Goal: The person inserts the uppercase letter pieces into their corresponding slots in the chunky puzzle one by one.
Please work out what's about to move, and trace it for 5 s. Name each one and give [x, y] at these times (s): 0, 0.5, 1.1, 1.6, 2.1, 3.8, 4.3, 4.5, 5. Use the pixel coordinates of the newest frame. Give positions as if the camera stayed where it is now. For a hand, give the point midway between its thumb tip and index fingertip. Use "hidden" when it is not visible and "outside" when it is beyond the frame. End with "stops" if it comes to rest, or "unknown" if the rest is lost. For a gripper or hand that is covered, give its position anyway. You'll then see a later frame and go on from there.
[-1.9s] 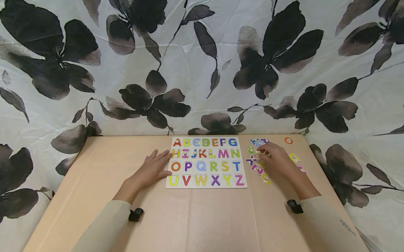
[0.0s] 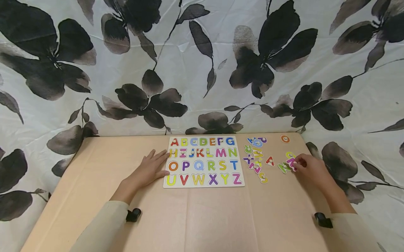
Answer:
pink letter M piece: [292, 164] [272, 155] [240, 150] [221, 150] stops
green letter N piece: [283, 167] [283, 167] [283, 167] [283, 167] [283, 167] [283, 168] [281, 167] [278, 161] [255, 152]
right hand: [295, 165] [274, 157] [241, 150] [222, 151] [218, 152] [284, 168] [283, 166] [279, 161] [258, 151]

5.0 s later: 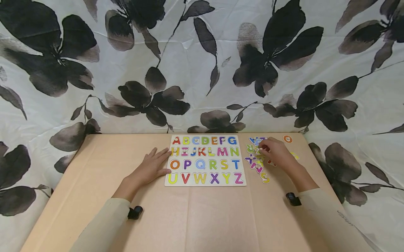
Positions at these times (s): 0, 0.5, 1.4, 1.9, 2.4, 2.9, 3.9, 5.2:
green letter N piece: [258, 151] [235, 151] stops
orange letter O piece: [288, 139] [288, 139] [288, 139] [288, 139] [287, 139] [287, 140] [283, 144] [215, 148]
right hand: [260, 151] [237, 149] [232, 153] [254, 149] [282, 140] [287, 141] [285, 144] [213, 150]

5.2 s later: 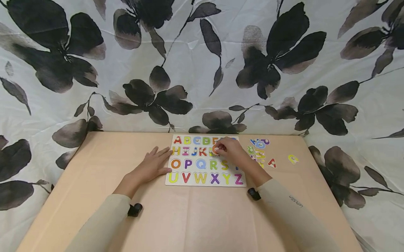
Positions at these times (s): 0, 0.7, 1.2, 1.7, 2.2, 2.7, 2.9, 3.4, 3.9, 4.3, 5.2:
orange letter O piece: [216, 149] [177, 159] [175, 164] stops
purple letter P piece: [266, 141] [266, 141] [266, 141] [266, 141] [266, 141] [266, 141] [266, 141] [266, 141] [265, 140] [265, 141] [256, 139]
right hand: [214, 151] [174, 159] [171, 165] [171, 164] [190, 158] [225, 153] [240, 153] [268, 146] [267, 139] [267, 142] [258, 140]

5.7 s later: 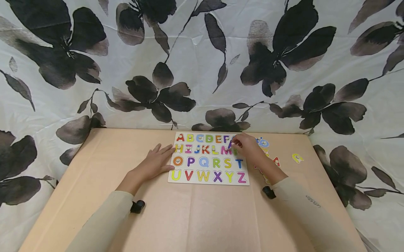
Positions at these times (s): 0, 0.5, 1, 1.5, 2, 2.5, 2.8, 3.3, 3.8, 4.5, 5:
purple letter P piece: [230, 144] [204, 153] [189, 160] stops
light blue letter Q piece: [263, 143] [263, 143] [263, 143] [263, 143] [263, 143] [263, 143] [263, 143] [263, 143] [262, 142] [243, 145] [215, 153]
right hand: [231, 145] [203, 153] [187, 159] [186, 161] [196, 157] [234, 147] [256, 142] [265, 142] [264, 143] [244, 146] [214, 154]

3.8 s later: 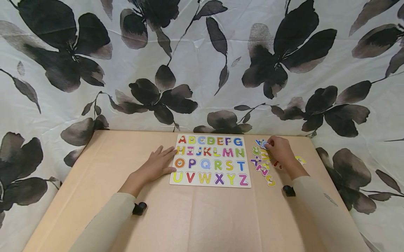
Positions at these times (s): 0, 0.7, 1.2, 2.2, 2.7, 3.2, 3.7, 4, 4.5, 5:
light blue letter Q piece: [264, 145] [245, 148] [217, 156] [203, 164] stops
green letter R piece: [256, 150] [256, 150] [256, 150] [256, 150] [256, 150] [256, 151] [256, 152] [255, 150] [246, 152] [232, 156]
right hand: [266, 146] [246, 149] [216, 156] [201, 165] [213, 157] [244, 152] [255, 152] [255, 152] [248, 153] [233, 157]

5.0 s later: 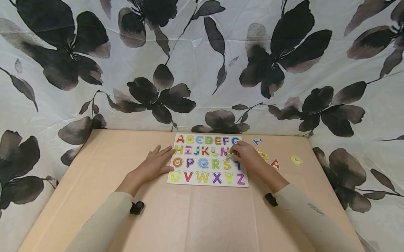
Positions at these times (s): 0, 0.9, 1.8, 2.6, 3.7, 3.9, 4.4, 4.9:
green letter R piece: [229, 155] [216, 160] [216, 164] stops
yellow letter S piece: [267, 180] [267, 180] [267, 180] [267, 180] [257, 173] [247, 170] [227, 165] [226, 165]
right hand: [231, 156] [213, 162] [227, 159] [266, 163] [256, 174] [247, 170] [227, 167] [223, 167]

